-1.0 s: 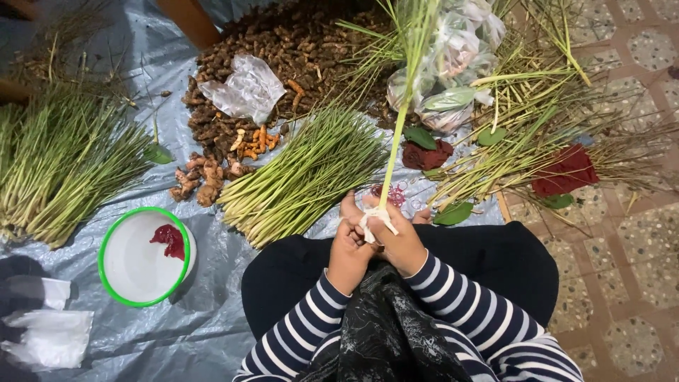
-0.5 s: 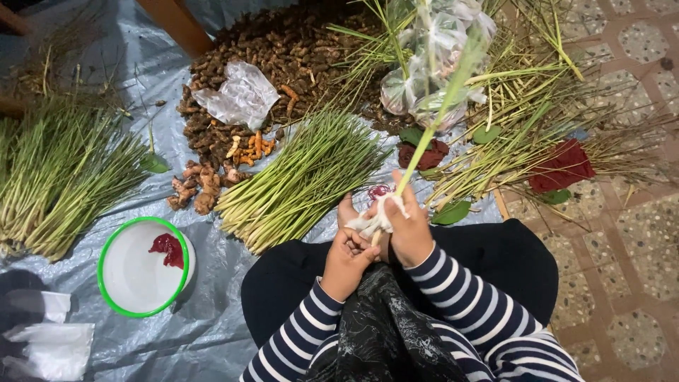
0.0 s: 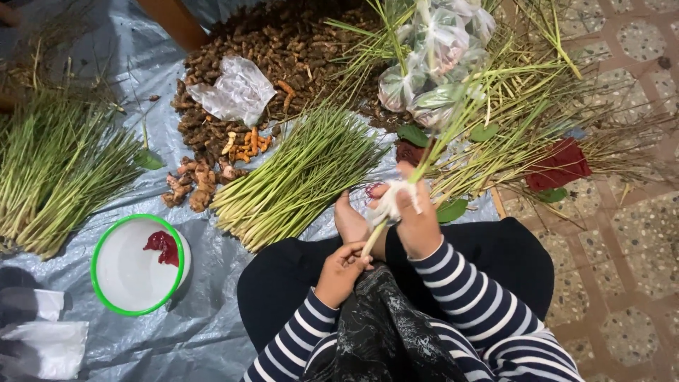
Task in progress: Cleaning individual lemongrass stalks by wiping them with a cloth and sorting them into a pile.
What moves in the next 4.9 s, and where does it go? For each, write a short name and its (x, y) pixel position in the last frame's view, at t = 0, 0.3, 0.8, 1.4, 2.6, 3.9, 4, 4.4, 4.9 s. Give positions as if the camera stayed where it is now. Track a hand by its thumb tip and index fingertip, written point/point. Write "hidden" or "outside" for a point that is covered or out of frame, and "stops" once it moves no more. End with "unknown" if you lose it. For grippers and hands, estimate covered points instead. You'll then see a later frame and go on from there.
single lemongrass stalk: (431, 154) (363, 143) (418, 164) (409, 178) (400, 159) (352, 207) (292, 196) (251, 183) (223, 212)
white wiping cloth: (395, 201) (351, 237) (396, 187) (389, 202) (357, 217) (550, 140) (531, 150) (329, 251) (330, 247)
left hand: (367, 259)/(366, 244) (360, 255)/(357, 245) (365, 278)/(365, 267) (362, 258)/(371, 260) (365, 249)/(365, 246) (339, 264)/(343, 257) (320, 249)/(317, 239) (317, 226)/(314, 223) (266, 226)/(263, 220)
right hand: (406, 188)/(405, 163) (347, 238)/(343, 225) (401, 183)/(406, 150) (403, 193)/(413, 161) (353, 234)/(360, 201) (579, 151)/(597, 126) (550, 162)/(540, 123) (319, 243)/(320, 234) (329, 224)/(331, 230)

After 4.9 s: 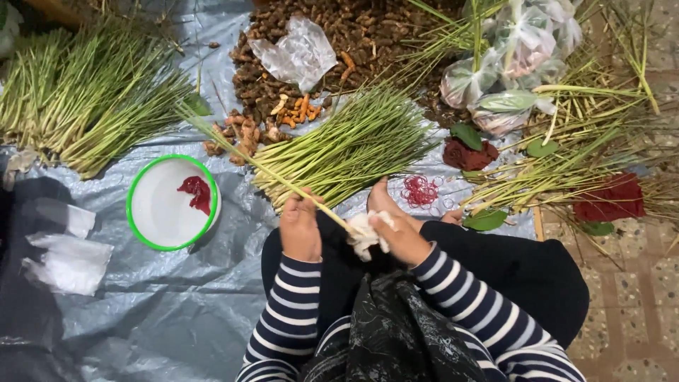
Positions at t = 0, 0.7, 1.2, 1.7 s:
single lemongrass stalk: (272, 174) (301, 159) (313, 150) (294, 159)
left hand: (311, 197)/(309, 191) (348, 205)/(341, 190) (351, 205)/(343, 193) (342, 207)/(332, 193)
right hand: (372, 209)/(370, 215) (369, 216)/(364, 211) (375, 217)/(358, 199) (354, 233)/(350, 234)

